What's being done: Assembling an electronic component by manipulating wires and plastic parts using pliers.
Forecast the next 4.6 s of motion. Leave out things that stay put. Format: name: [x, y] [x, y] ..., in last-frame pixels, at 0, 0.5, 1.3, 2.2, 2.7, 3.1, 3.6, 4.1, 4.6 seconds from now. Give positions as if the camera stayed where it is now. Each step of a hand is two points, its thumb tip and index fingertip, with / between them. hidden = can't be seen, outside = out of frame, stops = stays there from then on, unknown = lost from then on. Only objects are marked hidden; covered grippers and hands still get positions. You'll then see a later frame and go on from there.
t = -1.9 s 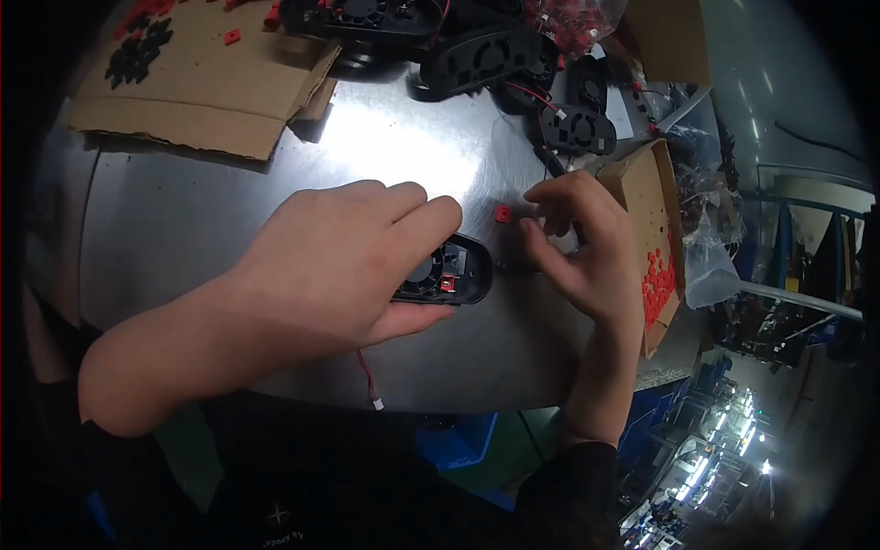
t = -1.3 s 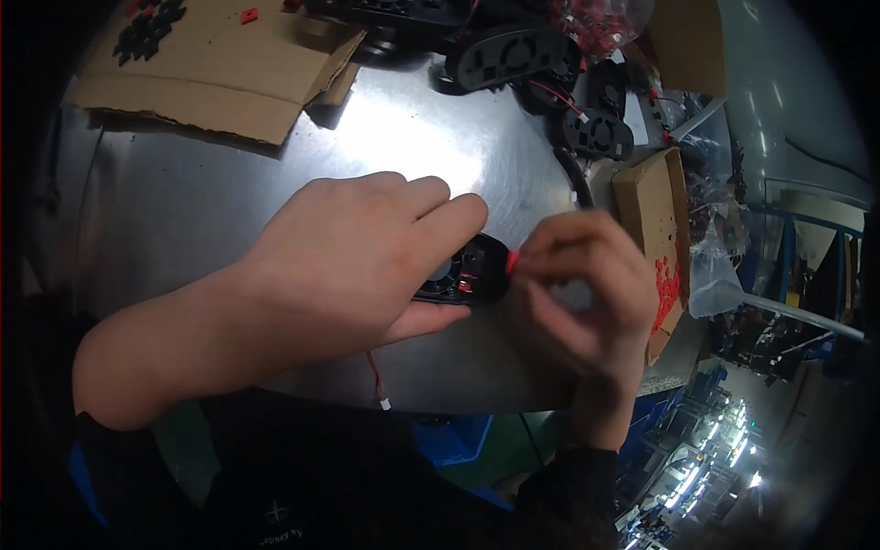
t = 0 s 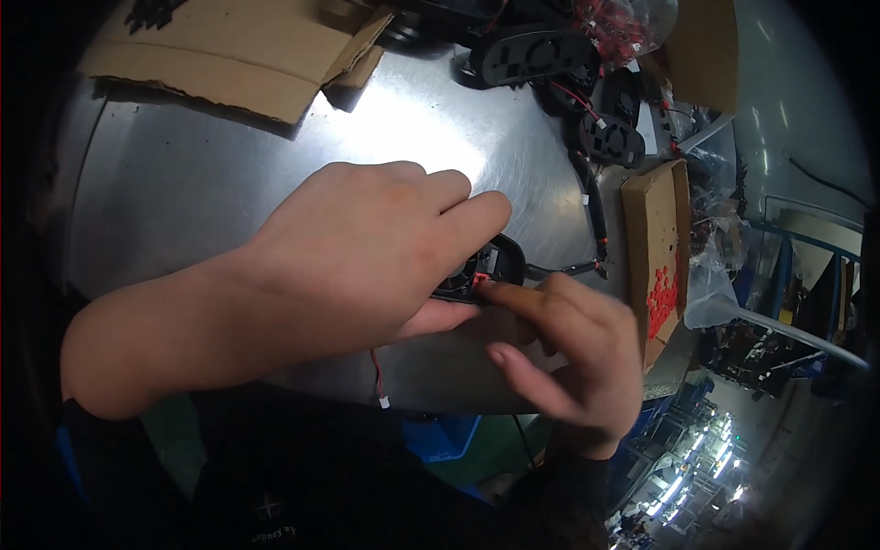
black oval fan housing with wire: [474, 268] [465, 266] [468, 271] [471, 262] [477, 266] [494, 262] [504, 271] stops
small red plastic clip: [481, 280] [476, 281] [488, 279] [489, 272] [493, 274] [495, 276] [499, 278] hidden hidden
black-handled pliers: [588, 247] [588, 247] [634, 321] [637, 347] [601, 320] [586, 323] [587, 324] [612, 346] [637, 317]
left hand: [445, 307]/[465, 235] [451, 299]/[460, 231] [464, 296]/[473, 224] [464, 287]/[477, 221] [466, 285]/[483, 221] [463, 281]/[480, 224] [471, 284]/[485, 223] [474, 262]/[482, 223] [487, 278]/[496, 220]
right hand: [496, 354]/[498, 292] [554, 278]/[622, 172] [773, 417]/[683, 283] [745, 496]/[742, 340] [755, 469]/[680, 195] [718, 526]/[656, 185] [700, 530]/[678, 242] [709, 511]/[633, 343] [763, 412]/[666, 345]

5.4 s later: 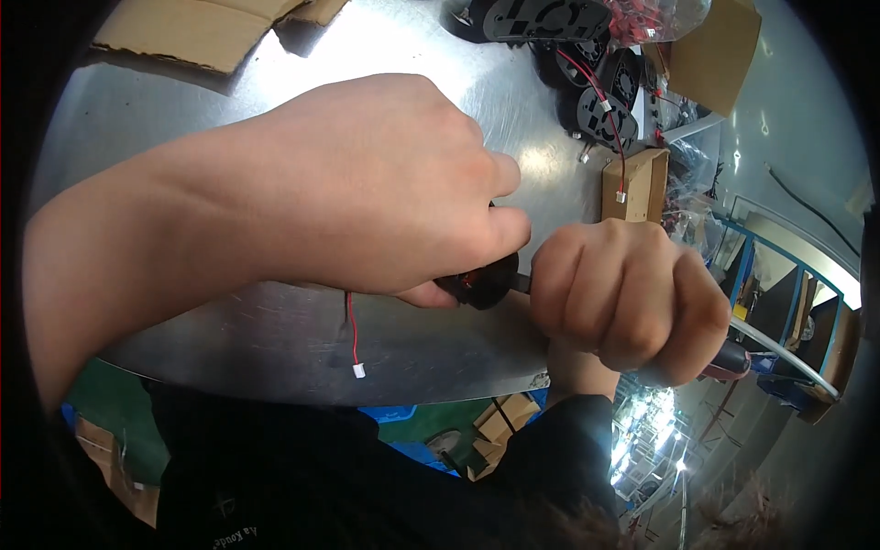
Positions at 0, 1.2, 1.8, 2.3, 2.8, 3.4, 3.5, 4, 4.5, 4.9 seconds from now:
black oval fan housing with wire: [476, 282] [480, 255] [474, 263] [469, 244] [489, 265] [470, 256] [475, 258] [476, 256] [477, 255] [492, 270]
small red plastic clip: hidden [483, 262] [477, 265] [481, 258] [479, 276] [477, 263] [483, 266] [481, 265] [479, 263] [464, 264]
black-handled pliers: [619, 313] [639, 375] [608, 394] [597, 391] [601, 395] [575, 419] [595, 408] [605, 398] [612, 420] [532, 263]
left hand: [424, 273]/[463, 211] [450, 275]/[499, 209] [448, 269]/[488, 215] [458, 277]/[465, 201] [443, 276]/[483, 221] [453, 280]/[473, 209] [456, 281]/[478, 210] unknown
right hand: [764, 357]/[655, 362] [692, 476]/[722, 381] [641, 523]/[640, 364] [609, 534]/[625, 387] [642, 533]/[645, 400] [563, 542]/[582, 422] [593, 541]/[606, 414] [639, 531]/[642, 410] [607, 537]/[624, 410] [482, 289]/[507, 228]

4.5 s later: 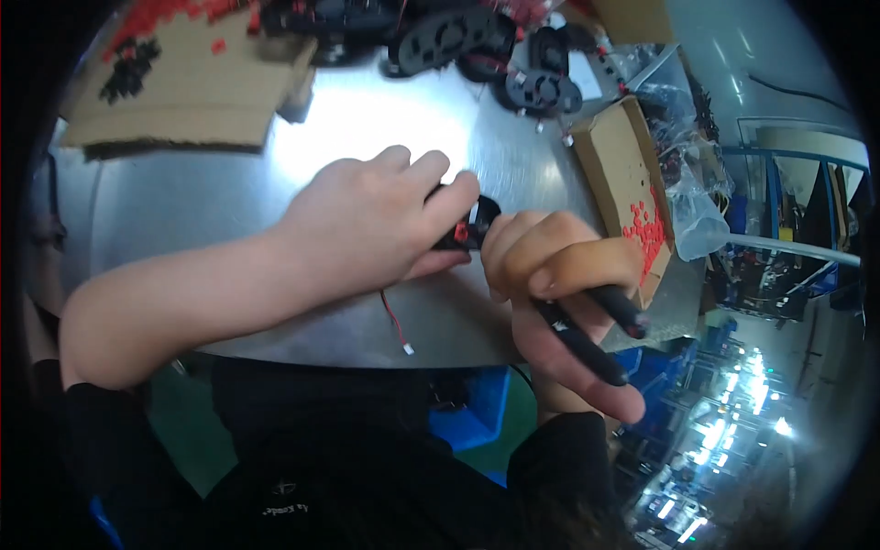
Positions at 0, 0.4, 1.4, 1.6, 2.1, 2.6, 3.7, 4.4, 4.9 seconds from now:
black oval fan housing with wire: [457, 227] [452, 223] [443, 263] [450, 264] [465, 265] [466, 253] [474, 252] [475, 248] [476, 243]
small red plastic clip: [461, 232] [448, 235] [418, 240] [424, 241] [437, 243] [451, 238] [464, 237] stops
black-handled pliers: [567, 296] [492, 215] [483, 216] [496, 221] [589, 273] [543, 276] [495, 263] [505, 278] [497, 290]
left hand: [441, 255]/[452, 192] [422, 254]/[460, 235] [431, 310]/[445, 224] [431, 308]/[420, 222] [453, 307]/[426, 240] [466, 289]/[430, 238] [463, 289]/[434, 216] [454, 270]/[423, 225] [450, 265]/[420, 228]
right hand: [633, 446]/[565, 279] [455, 241]/[463, 196] [459, 238]/[463, 203] [462, 242]/[468, 207] [732, 366]/[658, 190] [671, 421]/[602, 212] [660, 450]/[485, 175] [642, 450]/[540, 212] [607, 485]/[544, 256]

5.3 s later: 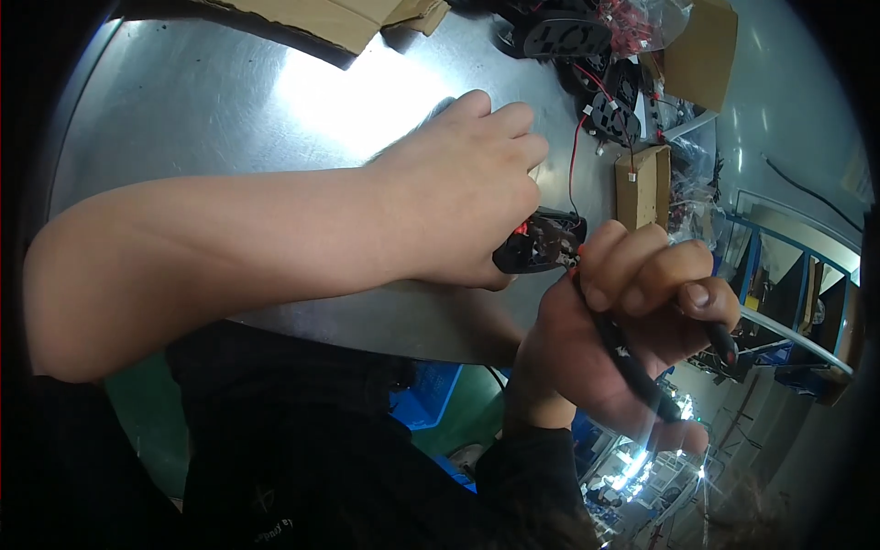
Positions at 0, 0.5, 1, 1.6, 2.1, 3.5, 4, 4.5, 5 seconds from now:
black oval fan housing with wire: [536, 242] [539, 241] [532, 246] [514, 271] [508, 273] [518, 261] stops
small red plastic clip: [521, 228] [526, 226] [530, 226] [500, 250] [498, 254] [505, 241] stops
black-handled pliers: [626, 305] [620, 301] [641, 297] [643, 281] [645, 282] [634, 327] [632, 322] [646, 287] [628, 293]
left hand: [494, 250]/[482, 208] [498, 249]/[489, 205] [500, 246]/[493, 210] [482, 280]/[476, 229] [482, 276]/[487, 235] [491, 289]/[469, 218] [484, 284]/[473, 219] [504, 270]/[499, 231] [504, 272]/[485, 228]
right hand: [685, 479]/[705, 298] [676, 481]/[664, 259] [730, 431]/[633, 291] [751, 310]/[665, 317] [764, 285]/[664, 323] [683, 449]/[668, 323] [689, 443]/[665, 305] [776, 376]/[579, 231] [751, 409]/[598, 270]

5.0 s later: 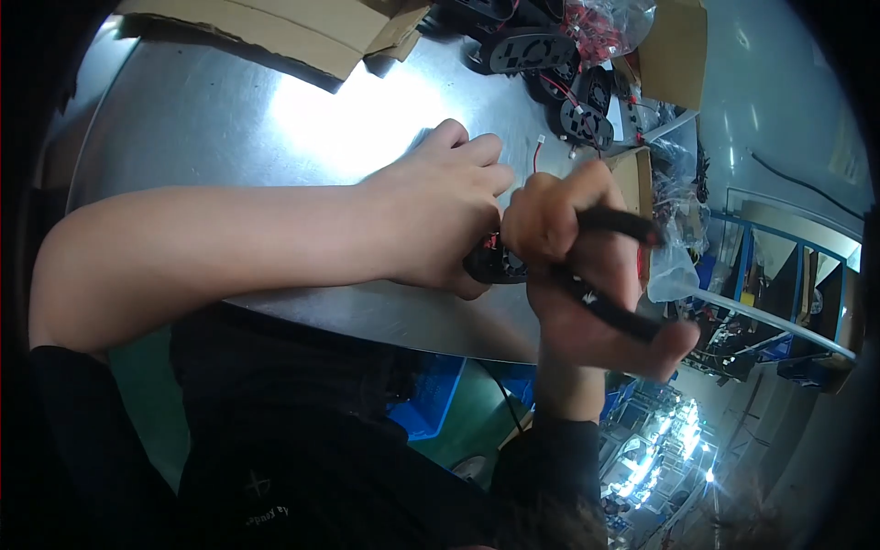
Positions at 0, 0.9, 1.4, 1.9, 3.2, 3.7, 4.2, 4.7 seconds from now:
black oval fan housing with wire: [496, 261] [516, 258] [509, 259] [504, 259] [504, 258] [507, 263] [500, 262] [499, 265]
black-handled pliers: [584, 268] [590, 333] [582, 282] [595, 260] [574, 309] [585, 301] [584, 276] [587, 298]
right hand: [725, 375]/[557, 251] [626, 478]/[617, 348] [681, 363]/[635, 279] [709, 303]/[638, 242] [624, 438]/[607, 314] [654, 428]/[625, 316] [694, 343]/[640, 266] [669, 406]/[618, 294]

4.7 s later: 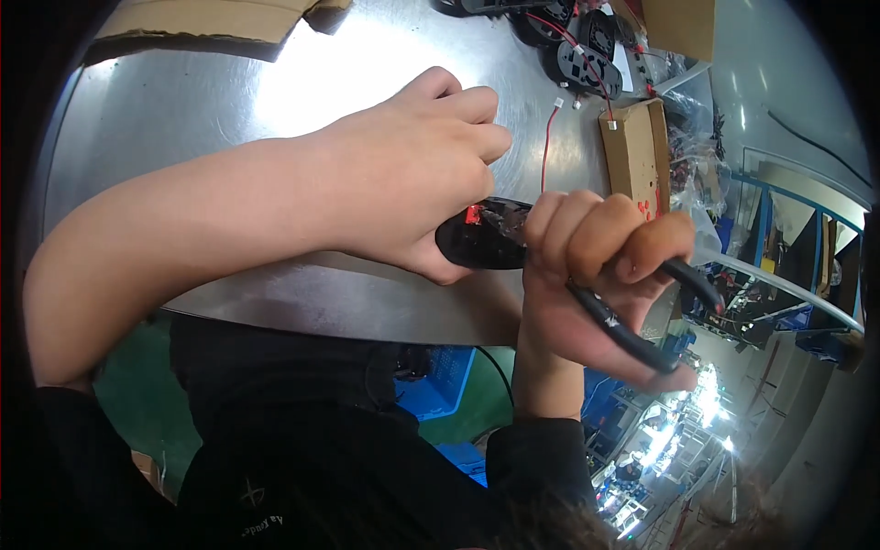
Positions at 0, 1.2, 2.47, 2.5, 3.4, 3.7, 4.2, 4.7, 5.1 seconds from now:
black oval fan housing with wire: [490, 235] [487, 228] [486, 212] [489, 209] [453, 205] [493, 195] hidden hidden hidden
small red plastic clip: [472, 214] [468, 213] [469, 194] [467, 190] [445, 183] [475, 166] hidden hidden hidden
black-handled pliers: [598, 275] [632, 273] [628, 250] [633, 250] [619, 267] [627, 193] [586, 125] [606, 128] [654, 102]
left hand: [461, 249]/[435, 193] [458, 255]/[434, 198] [460, 233]/[432, 178] [459, 232]/[430, 174] [439, 231]/[428, 162] [453, 218]/[474, 139] unknown
right hand: [699, 416]/[638, 269] [734, 431]/[675, 253] [749, 359]/[667, 215] [748, 364]/[681, 225] [725, 387]/[617, 197] [731, 247]/[674, 170] [658, 141]/[610, 96] [680, 130]/[613, 79] [624, 78]/[657, 100]

